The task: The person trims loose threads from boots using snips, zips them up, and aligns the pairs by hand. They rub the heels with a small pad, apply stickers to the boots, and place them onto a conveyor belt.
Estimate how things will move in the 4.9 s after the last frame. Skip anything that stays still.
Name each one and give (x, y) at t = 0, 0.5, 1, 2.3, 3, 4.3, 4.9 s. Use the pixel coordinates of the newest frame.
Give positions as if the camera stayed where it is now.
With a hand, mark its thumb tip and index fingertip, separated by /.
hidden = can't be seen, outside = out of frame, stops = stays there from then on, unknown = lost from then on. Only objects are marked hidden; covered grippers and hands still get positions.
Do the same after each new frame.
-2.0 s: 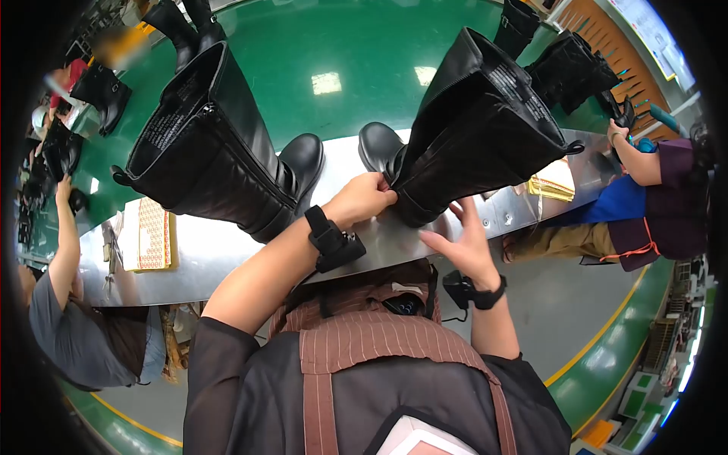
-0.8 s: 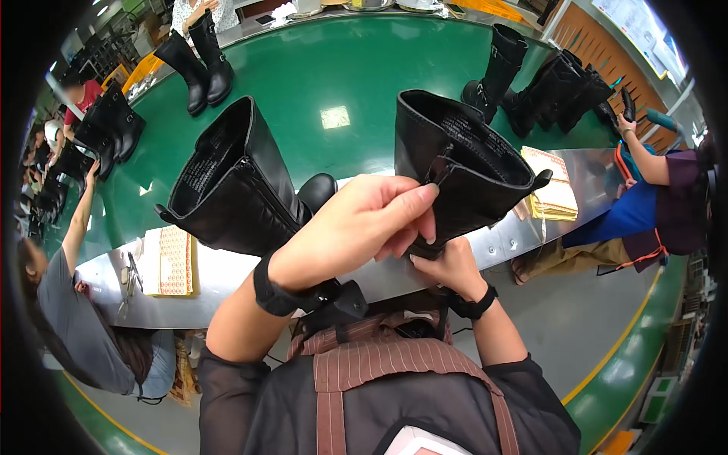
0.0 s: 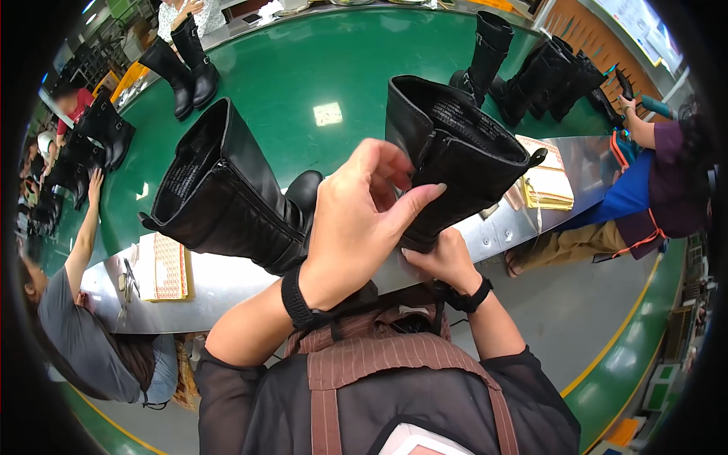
tall black buckled boot: (237, 201) (237, 201) (237, 201) (214, 219) (239, 238) (260, 85) (265, 88)
tall black buckled boot: (455, 165) (457, 166) (447, 165) (445, 192) (328, 225) (331, 78) (336, 74)
left hand: (429, 189)/(403, 164) (428, 159)/(442, 199) (282, 303)/(261, 301) (281, 230)/(297, 209) (274, 184)/(290, 165) (247, 159)/(268, 145) (250, 159)/(267, 148)
right hand: (409, 253)/(413, 225) (407, 251)/(412, 222) (400, 245)/(403, 202) (368, 237)/(349, 213) (354, 133)/(326, 135) (365, 130)/(352, 127) (368, 129)/(353, 131)

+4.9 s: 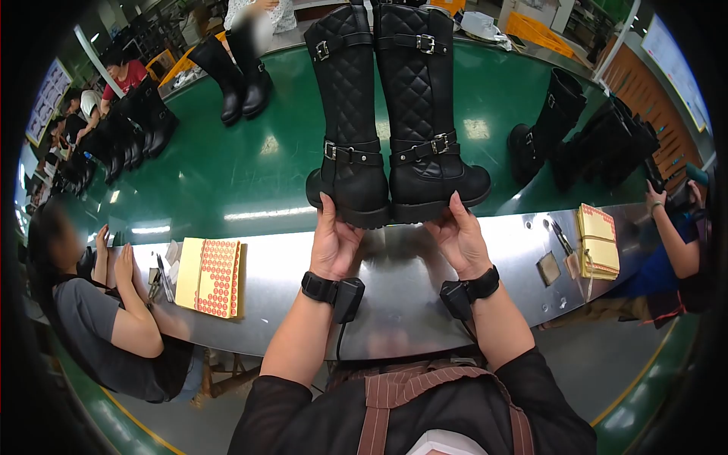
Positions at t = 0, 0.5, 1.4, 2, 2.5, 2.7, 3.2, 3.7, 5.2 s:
tall black buckled boot: (349, 119) (347, 116) (340, 116) (348, 127) (321, 132) (305, 132) (335, 138) (335, 139) (378, 191)
tall black buckled boot: (423, 117) (425, 114) (434, 115) (428, 121) (456, 240) (455, 247) stops
left hand: (322, 197)/(339, 184) (322, 196)/(333, 183) (322, 198)/(312, 184) (319, 197)/(336, 186) (312, 202)/(335, 190) (309, 206)/(338, 192) (320, 199)/(363, 197) (323, 196)/(361, 195) (386, 245)/(353, 203)
right hand: (458, 193)/(439, 189) (455, 196)/(445, 184) (449, 200)/(449, 184) (475, 192)/(452, 180) (521, 276)/(531, 258) (567, 260)/(566, 258) (593, 219)/(592, 213) (589, 213)/(591, 216) (521, 199)/(504, 116)

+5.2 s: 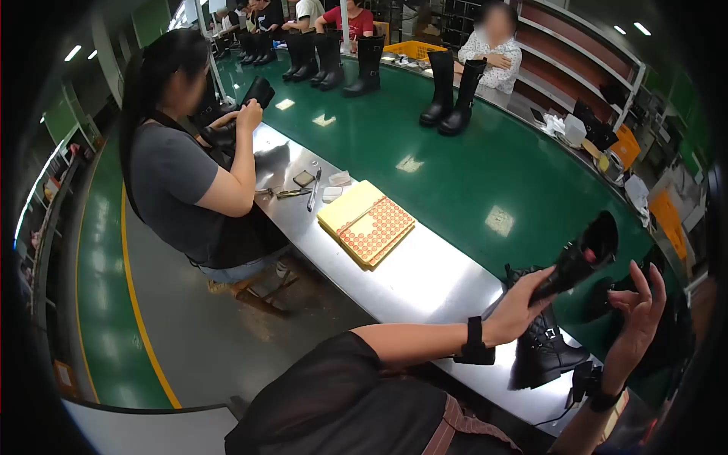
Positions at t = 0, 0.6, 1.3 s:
tall black buckled boot: (569, 267) (488, 202) (537, 265)
tall black buckled boot: (543, 341) (534, 329) (567, 279)
small round red sticker: (589, 255) (497, 170) (551, 236)
left hand: (549, 298)/(549, 264) (480, 235)/(474, 221) (521, 335)/(529, 263)
right hand: (634, 300)/(641, 269) (550, 326)/(554, 318) (535, 302)/(533, 291)

